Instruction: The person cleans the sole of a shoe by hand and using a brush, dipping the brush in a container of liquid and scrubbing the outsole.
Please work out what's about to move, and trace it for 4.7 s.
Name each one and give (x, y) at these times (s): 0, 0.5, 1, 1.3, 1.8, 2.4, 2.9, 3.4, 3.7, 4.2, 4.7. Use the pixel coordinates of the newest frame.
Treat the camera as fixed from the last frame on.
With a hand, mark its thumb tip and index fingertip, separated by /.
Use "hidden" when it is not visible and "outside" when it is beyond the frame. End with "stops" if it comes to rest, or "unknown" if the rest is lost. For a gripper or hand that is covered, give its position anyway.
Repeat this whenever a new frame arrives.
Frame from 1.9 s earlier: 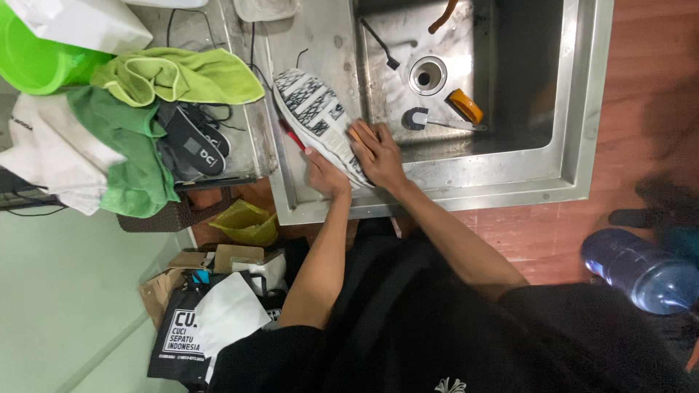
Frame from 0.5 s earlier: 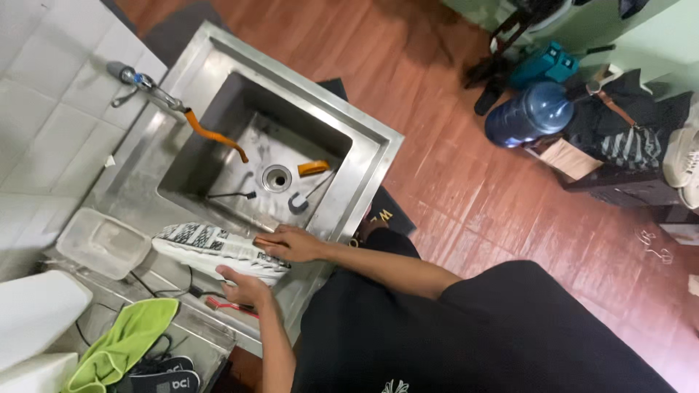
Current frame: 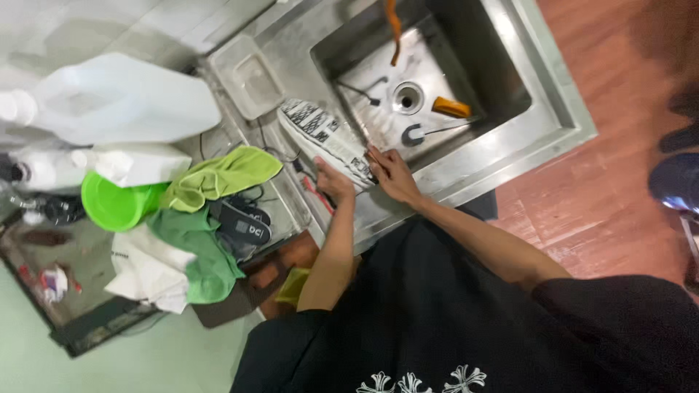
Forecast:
sneaker with white and black sole: (325, 142) (321, 145) (313, 145) (317, 148) (324, 145) (319, 140) (323, 148) (317, 147) (323, 146) (319, 150) (314, 151)
small wooden scrub brush: (374, 156) (363, 157) (344, 146) (360, 158) (383, 146) (362, 171) (377, 168) (371, 175) (387, 165) (368, 184) (369, 170)
left hand: (326, 161)/(320, 159) (314, 169)/(330, 173) (311, 169)/(329, 178) (311, 175)/(324, 175) (311, 166)/(320, 167) (311, 163)/(325, 167) (309, 164)/(319, 168) (307, 167)/(318, 168) (307, 167)/(320, 167) (303, 168)/(316, 170) (303, 174)/(314, 173)
right hand: (371, 160)/(367, 142) (355, 170)/(348, 155) (338, 161)/(331, 144) (354, 168)/(348, 153) (382, 152)/(379, 134) (358, 178)/(358, 162) (369, 175)/(368, 163) (365, 183)/(361, 168) (377, 172)/(378, 162) (364, 185)/(366, 173) (361, 181)/(362, 172)

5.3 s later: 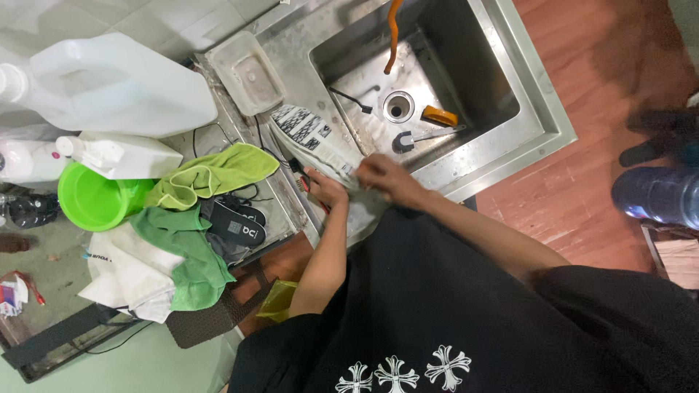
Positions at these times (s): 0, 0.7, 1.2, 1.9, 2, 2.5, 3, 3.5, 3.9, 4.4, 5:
sneaker with white and black sole: (316, 147) (317, 148) (322, 148) (331, 148) (338, 150) (323, 135) stops
small wooden scrub brush: (366, 172) (361, 180) (376, 168) (373, 160) (366, 173) (349, 178) (369, 170) (363, 183) (361, 186) (361, 172) (358, 186)
left hand: (307, 166)/(317, 167) (306, 165)/(317, 166) (306, 165)/(318, 168) (330, 162)/(326, 167) (331, 162)/(327, 167) (312, 153)/(320, 156) (313, 148)/(327, 160) (309, 153)/(325, 166) (306, 146)/(319, 162) (304, 141)/(315, 161) (306, 150)/(318, 168)
right hand: (369, 175)/(362, 159) (365, 181)/(357, 170) (382, 181)/(367, 159) (370, 170)/(360, 154) (370, 177)/(355, 164) (353, 184)/(350, 159) (368, 176)/(355, 162) (362, 190)/(357, 175) (363, 191)/(347, 190) (366, 175)/(354, 175) (364, 193)/(347, 192)

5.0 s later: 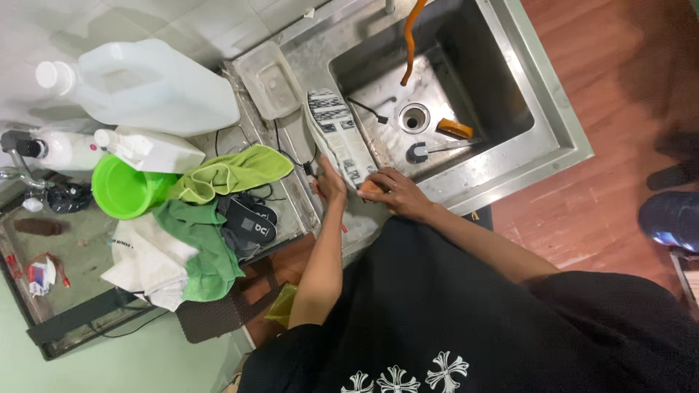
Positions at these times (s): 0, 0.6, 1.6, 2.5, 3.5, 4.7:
small wooden scrub brush: (370, 188) (419, 157) (455, 155) (452, 171) (350, 110) (450, 155)
left hand: (322, 151)/(333, 171) (328, 157)/(331, 166) (328, 168)/(336, 172) (331, 166)/(344, 176) (347, 177)/(340, 172) (334, 166)/(343, 173)
right hand: (376, 195)/(359, 193) (413, 164)/(421, 143) (459, 147)/(463, 130) (451, 164)/(456, 149) (346, 114)/(350, 101) (446, 153)/(448, 141)

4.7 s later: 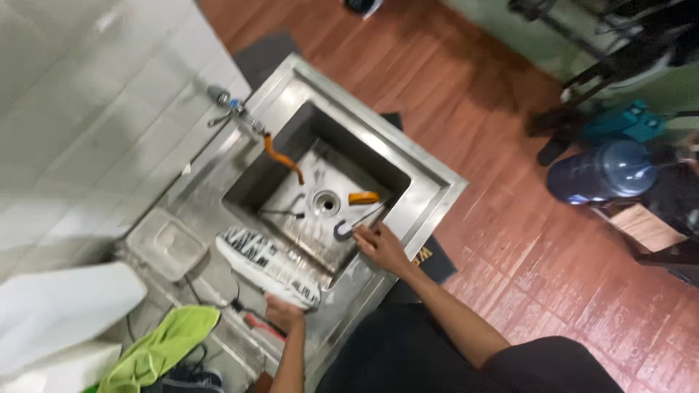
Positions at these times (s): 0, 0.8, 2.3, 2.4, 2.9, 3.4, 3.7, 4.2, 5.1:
small wooden scrub brush: (362, 237) (346, 243) (243, 223) (238, 229) (241, 229) (218, 225) (214, 230) (233, 212) (241, 235)
left hand: (266, 293)/(279, 292) (269, 291)/(279, 288) (291, 302)/(276, 298) (296, 305)/(282, 303) (278, 296)/(287, 303) (272, 302)/(289, 304) (285, 293)/(291, 294) (284, 304)/(284, 301) (284, 304)/(292, 306)
right hand: (357, 238)/(355, 225) (345, 236)/(345, 223) (238, 228)/(229, 216) (236, 234)/(229, 221) (234, 236)/(234, 227) (216, 229)/(214, 218) (214, 231)/(209, 220) (228, 216)/(224, 209) (235, 246)/(233, 237)

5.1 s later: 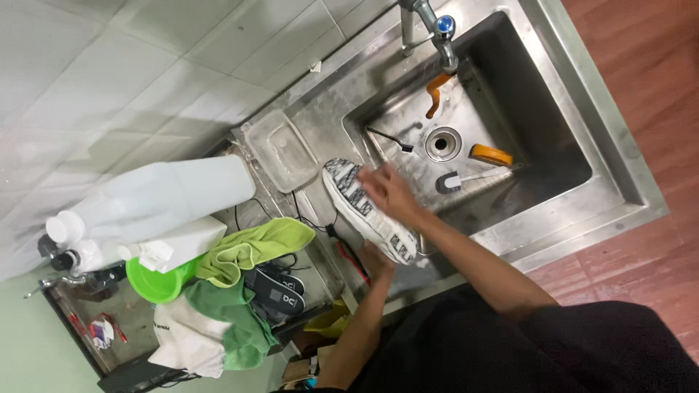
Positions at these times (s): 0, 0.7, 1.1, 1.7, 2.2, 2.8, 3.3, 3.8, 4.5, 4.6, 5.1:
sneaker with white and black sole: (369, 211) (364, 209) (362, 208) (364, 209) (366, 201) (360, 210) (360, 208) (364, 200) (355, 207) (358, 203) (372, 202)
small wooden scrub brush: (368, 180) (391, 216) (383, 197) (412, 249) (408, 240) (390, 194) (392, 215) (408, 224) (400, 227) (416, 238) (426, 257)
left hand: (376, 245)/(381, 247) (378, 240)/(371, 236) (379, 239)/(369, 235) (379, 239)/(371, 244) (374, 235)/(378, 244) (379, 241)/(382, 251) (378, 246)/(375, 244) (378, 243)/(368, 236) (377, 241)/(364, 237) (372, 241)/(368, 241) (380, 243)/(372, 237)
right hand: (360, 190)/(359, 179) (388, 220)/(386, 211) (380, 206)/(382, 192) (402, 249)/(404, 238) (401, 243)/(407, 237) (391, 193)/(391, 186) (385, 219)/(388, 208) (411, 247)/(414, 238) (394, 232)/(394, 221) (406, 245)/(406, 235) (414, 250)/(417, 241)

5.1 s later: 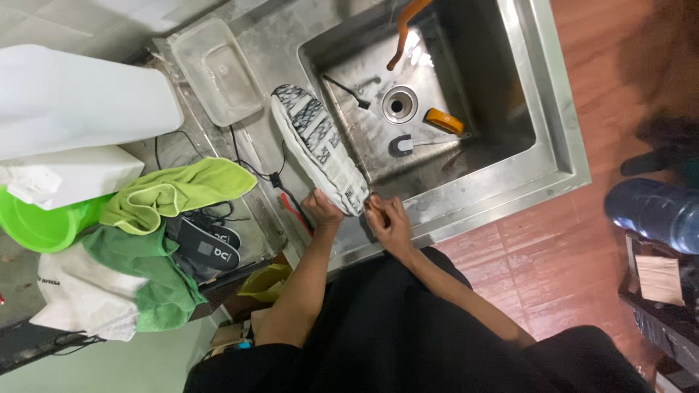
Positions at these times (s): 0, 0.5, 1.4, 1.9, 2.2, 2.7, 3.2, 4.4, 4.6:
sneaker with white and black sole: (320, 150) (311, 150) (309, 154) (305, 160) (314, 156) (311, 170) (316, 145) (329, 135) (352, 99)
small wooden scrub brush: (374, 209) (363, 187) (286, 87) (268, 99) (361, 179) (373, 87) (382, 69) stops
orange faucet hose: (403, 31) (403, 31) (403, 31) (403, 31) (403, 31) (403, 31) hidden (433, 62) (441, 49)
left hand: (326, 195)/(317, 188) (319, 195)/(322, 186) (332, 193)/(323, 185) (308, 184)/(327, 185) (324, 199)/(316, 191) (308, 201)/(301, 182) (313, 185)/(322, 189) (354, 153)/(338, 166) (383, 131)/(346, 139)
right hand: (363, 198)/(367, 190) (354, 182)/(355, 169) (291, 91)/(291, 79) (258, 107)/(258, 88) (358, 173)/(359, 168) (391, 80)/(387, 89) outside (434, 136)/(429, 133) (434, 131)/(432, 125)

